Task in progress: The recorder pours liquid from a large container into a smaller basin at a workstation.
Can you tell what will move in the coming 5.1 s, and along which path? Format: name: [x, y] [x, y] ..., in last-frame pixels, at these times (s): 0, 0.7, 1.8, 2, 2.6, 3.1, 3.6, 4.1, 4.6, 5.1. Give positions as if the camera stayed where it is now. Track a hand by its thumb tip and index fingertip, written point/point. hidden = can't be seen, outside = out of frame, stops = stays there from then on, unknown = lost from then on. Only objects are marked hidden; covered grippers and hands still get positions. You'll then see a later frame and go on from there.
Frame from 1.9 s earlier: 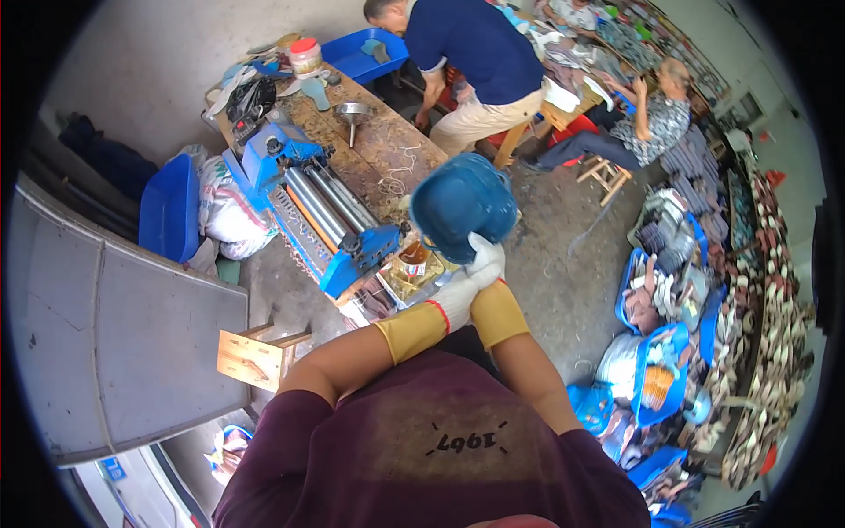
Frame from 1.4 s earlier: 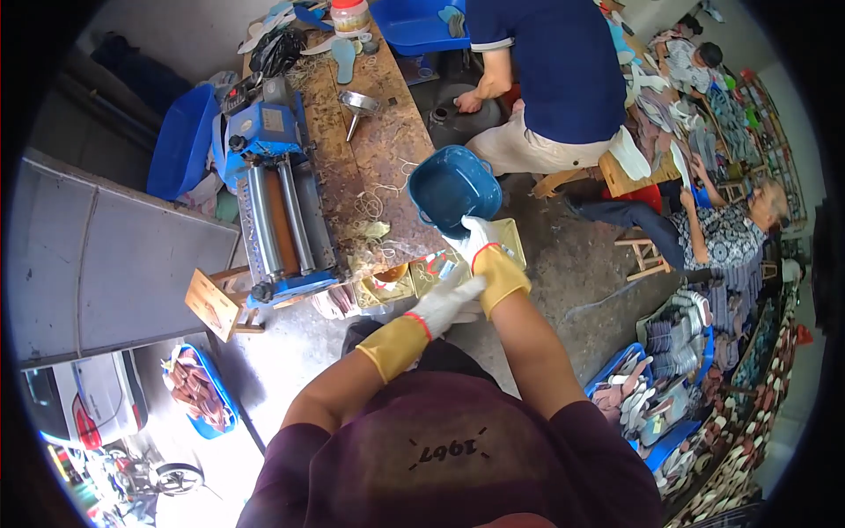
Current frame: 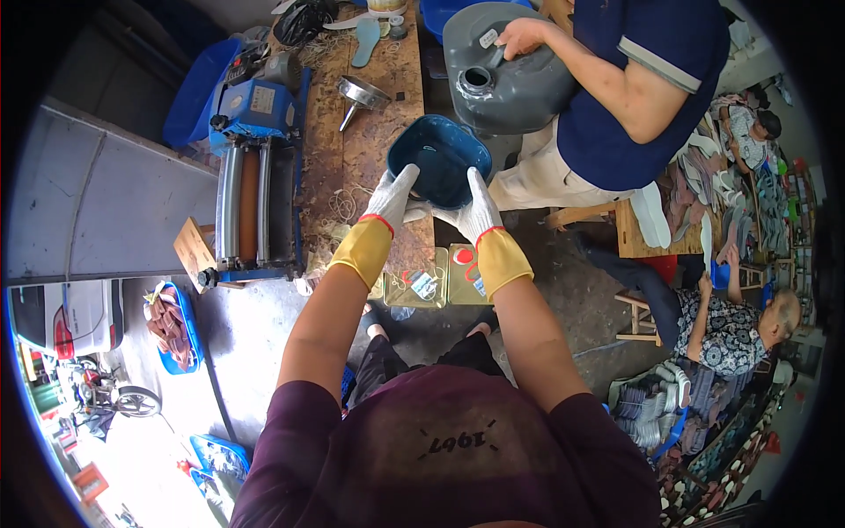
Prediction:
left hand: [416, 168]/[417, 174] [395, 159]/[399, 157] [390, 159]/[395, 157] [393, 156]/[398, 155] [396, 153]/[405, 154] stops
right hand: [474, 169]/[447, 168] [466, 164]/[448, 166] [460, 163]/[443, 164] [461, 164]/[445, 165] [455, 167]/[449, 163] stops

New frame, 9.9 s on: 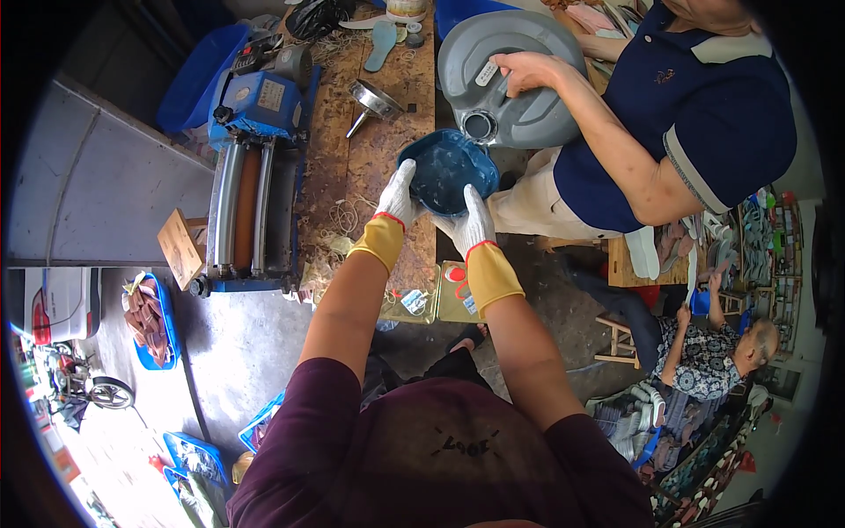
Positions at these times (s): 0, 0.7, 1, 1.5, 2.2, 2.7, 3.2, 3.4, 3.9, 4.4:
dark teal plastic basin: [448, 173] [444, 172] [444, 172] [441, 172] [428, 124] [365, 191] [300, 327] [270, 365] [211, 401] [181, 430]
left hand: [410, 164]/[418, 163] [407, 163]/[414, 163] [408, 164]/[413, 163] [400, 166]/[408, 164] [376, 117]/[393, 113] [330, 210]/[337, 190] [283, 356]/[281, 336] [265, 389]/[263, 373] [220, 426]/[215, 413] [193, 447]/[193, 442]
right hand: [466, 189]/[463, 181] [463, 188]/[461, 181] [463, 189]/[461, 180] [461, 191]/[458, 181] [465, 141]/[451, 130] [395, 212]/[392, 191] [326, 337]/[323, 318] [291, 370]/[289, 349] [214, 385]/[221, 384] [152, 376]/[168, 371]

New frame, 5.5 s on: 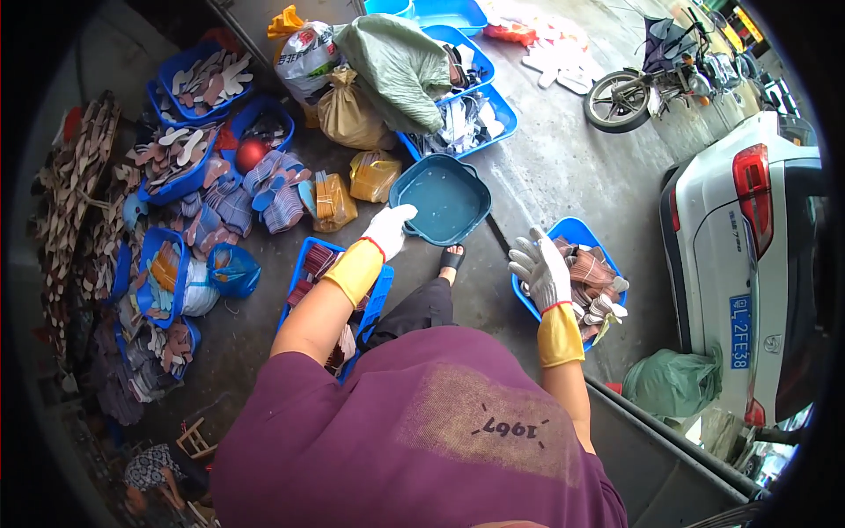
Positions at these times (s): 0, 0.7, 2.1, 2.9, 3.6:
dark teal plastic basin: [440, 199] [545, 62] outside outside [459, 35]
left hand: [411, 210]/[414, 205] [517, 93]/[516, 91] [533, 16]/[533, 22] [492, 10]/[490, 20] [490, 38]/[496, 44]
right hand: [543, 236]/[533, 229] [595, 124]/[587, 128] [564, 5]/[558, 10] [515, 14]/[510, 16] [475, 48]/[472, 49]

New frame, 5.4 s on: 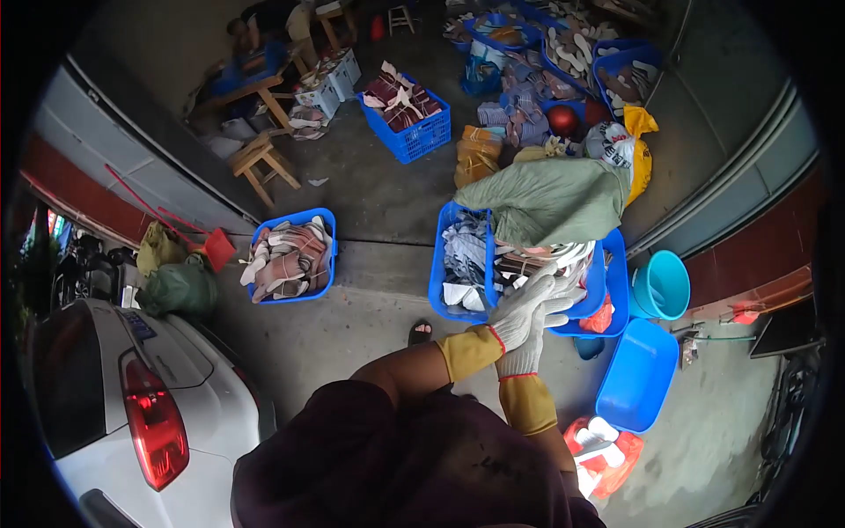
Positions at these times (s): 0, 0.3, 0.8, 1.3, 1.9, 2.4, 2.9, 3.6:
left hand: [544, 276]/[556, 268] [379, 201]/[384, 184] [307, 152]/[320, 152] [312, 100]/[331, 111] [303, 60]/[311, 69] [292, 50]/[300, 55] [283, 47]/[290, 49] [237, 94]/[246, 95]
right hand: [542, 305]/[522, 287] [418, 225]/[401, 226] [316, 124]/[298, 129] [311, 88]/[307, 97] [287, 70]/[287, 72] [377, 78]/[382, 81] [392, 71]/[393, 69] [288, 20]/[289, 27]

